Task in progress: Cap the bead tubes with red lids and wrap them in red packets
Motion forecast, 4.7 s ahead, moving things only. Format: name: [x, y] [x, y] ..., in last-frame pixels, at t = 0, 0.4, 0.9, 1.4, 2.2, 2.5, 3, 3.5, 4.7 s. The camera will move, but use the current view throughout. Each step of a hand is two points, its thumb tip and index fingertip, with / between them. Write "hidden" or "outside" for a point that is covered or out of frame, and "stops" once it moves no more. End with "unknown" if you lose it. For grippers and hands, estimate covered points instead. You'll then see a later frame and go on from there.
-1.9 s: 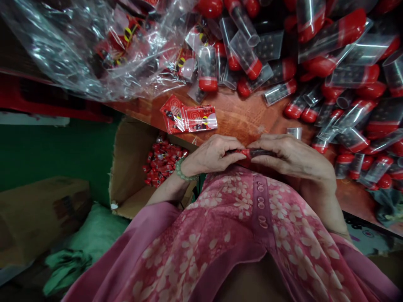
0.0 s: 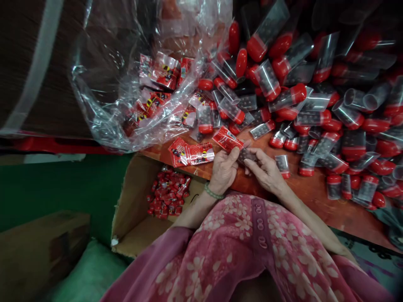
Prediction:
red printed wrapper sleeve: [228, 140] [225, 139] [232, 140] [237, 148] hidden hidden hidden hidden hidden
clear bead tube with red cap: [283, 166] [283, 166] [283, 166] [283, 166] [283, 166] [283, 166] [283, 166] [283, 166] [290, 172]
red printed wrapper sleeve: [200, 154] [200, 154] [200, 154] [200, 154] [200, 154] [193, 155] [219, 159] [235, 159] [237, 157]
small stack of red wrapper sleeves: [181, 153] [181, 153] [181, 153] [181, 153] [181, 153] [181, 153] [210, 151] [228, 155] [228, 155]
left hand: [242, 147]/[245, 148] [239, 149]/[240, 146] [246, 147]/[248, 153] [248, 160]/[247, 161] [155, 190]/[146, 186] [171, 159]/[168, 150] [207, 166]/[210, 158] [238, 174]/[240, 163] [238, 162]/[241, 162]
right hand: [245, 160]/[241, 153] [242, 160]/[242, 153] [242, 158]/[247, 152] [236, 170]/[253, 160] [208, 168]/[204, 153] [205, 163]/[203, 150] [230, 166]/[226, 157] [243, 168]/[240, 160] [283, 174]/[287, 169]

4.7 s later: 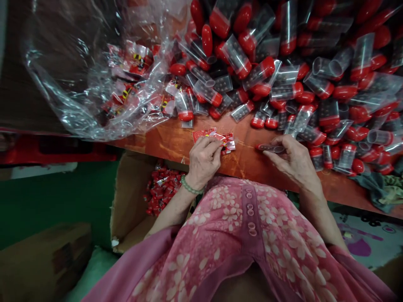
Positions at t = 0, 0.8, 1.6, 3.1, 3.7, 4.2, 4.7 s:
clear bead tube with red cap: [271, 148] [257, 157] [248, 163] [242, 155] [241, 157] [238, 165] hidden
red printed wrapper sleeve: [219, 141] [229, 157] [232, 163] [226, 158] [237, 169] [236, 167] hidden
left hand: [220, 146]/[224, 145] [235, 160]/[234, 159] [240, 167]/[239, 164] [238, 166]/[237, 162] [247, 166]/[246, 163] [246, 162]/[246, 161] [162, 194]/[152, 187]
right hand: [265, 151]/[268, 147] [257, 161]/[254, 155] [249, 169]/[243, 164] [246, 159]/[242, 145] [244, 155]/[242, 152] [236, 171]/[233, 157] [232, 152]/[226, 143]

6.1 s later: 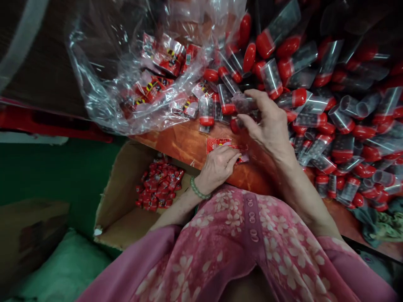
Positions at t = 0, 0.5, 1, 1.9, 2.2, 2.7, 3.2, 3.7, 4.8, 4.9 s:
clear bead tube with red cap: [246, 103] [293, 148] [269, 161] [261, 160] [264, 155] [260, 162] [257, 171] [251, 182] hidden hidden
red printed wrapper sleeve: [236, 153] [238, 155] [239, 161] [245, 170] [250, 167] [252, 173] [250, 178] [248, 187] hidden hidden
left hand: [239, 155]/[240, 157] [248, 165]/[243, 161] [253, 170]/[246, 168] [258, 172]/[255, 171] [263, 165]/[257, 171] [268, 163]/[257, 172] [265, 166]/[260, 174] [261, 182]/[256, 188] [169, 196]/[161, 181] [177, 183]/[170, 167]
right hand: [235, 116]/[240, 96] [288, 155]/[305, 135] [268, 168]/[276, 154] [261, 163]/[265, 154] [263, 157]/[265, 140] [261, 167]/[260, 146] [257, 173]/[257, 151] [259, 175]/[251, 162] [259, 157]/[251, 147] [261, 155]/[249, 145]

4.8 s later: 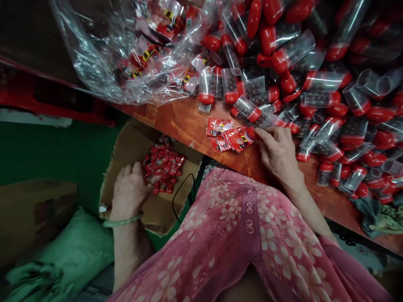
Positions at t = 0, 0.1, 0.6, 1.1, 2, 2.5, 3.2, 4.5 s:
clear bead tube with red cap: [259, 126] [259, 126] [265, 128] [269, 129] [275, 138] [273, 139] [265, 153] [259, 145]
red printed wrapper sleeve: hidden hidden [239, 136] [241, 138] [242, 141] [246, 143] [245, 150] [246, 137]
left hand: [167, 176]/[159, 160] [175, 162]/[167, 146] [245, 144]/[243, 147] [243, 143]/[240, 145] [244, 138]/[240, 137] [252, 144]/[247, 140] [252, 152]/[249, 151] [259, 143]/[251, 146]
right hand: [261, 140]/[253, 130] [263, 139]/[251, 128] [265, 136]/[259, 127] [267, 143]/[263, 132] [280, 139]/[271, 132] [269, 146]/[262, 135] [259, 158]/[248, 151] [263, 138]/[255, 140]

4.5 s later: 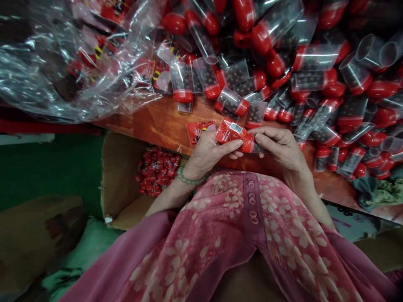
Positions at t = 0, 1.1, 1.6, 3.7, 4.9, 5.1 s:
clear bead tube with red cap: [249, 143] [250, 124] [256, 118] [156, 154] hidden hidden
red printed wrapper sleeve: [234, 136] [240, 113] [238, 100] [150, 154] hidden hidden
left hand: [249, 143]/[242, 145] [256, 121]/[250, 130] [254, 105]/[249, 112] [175, 161]/[185, 157] [234, 145]/[232, 137] [229, 142]/[232, 141]
right hand: [252, 136]/[245, 137] [265, 123]/[257, 120] [258, 130]/[263, 108] [231, 195]/[223, 169] [249, 122]/[244, 110] [230, 109]/[229, 89]

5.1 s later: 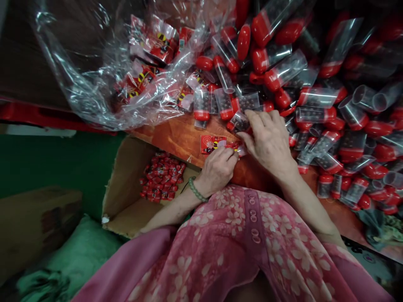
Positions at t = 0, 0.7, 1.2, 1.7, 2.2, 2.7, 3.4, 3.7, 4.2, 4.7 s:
clear bead tube with red cap: [242, 122] [286, 139] [294, 155] [280, 162] [268, 166] [260, 165] [257, 166] [265, 163] [251, 153] [248, 149]
red printed wrapper sleeve: [233, 149] [233, 151] [246, 156] [250, 162] [247, 167] [245, 167] [245, 167] [246, 164] [239, 139] [235, 136]
left hand: [237, 159]/[239, 158] [237, 150]/[233, 158] [248, 159]/[240, 159] [253, 167]/[245, 164] [253, 171]/[248, 169] [252, 174]/[246, 176] [257, 173]/[253, 174] [246, 169]/[245, 135] [247, 150]/[244, 151] [249, 149]/[251, 146]
right hand: [241, 130]/[241, 114] [280, 142]/[286, 136] [291, 158]/[296, 146] [275, 167]/[277, 159] [266, 170]/[264, 165] [255, 170]/[254, 165] [257, 171]/[254, 166] [267, 162]/[266, 154] [249, 163]/[247, 157] [245, 159]/[243, 154]

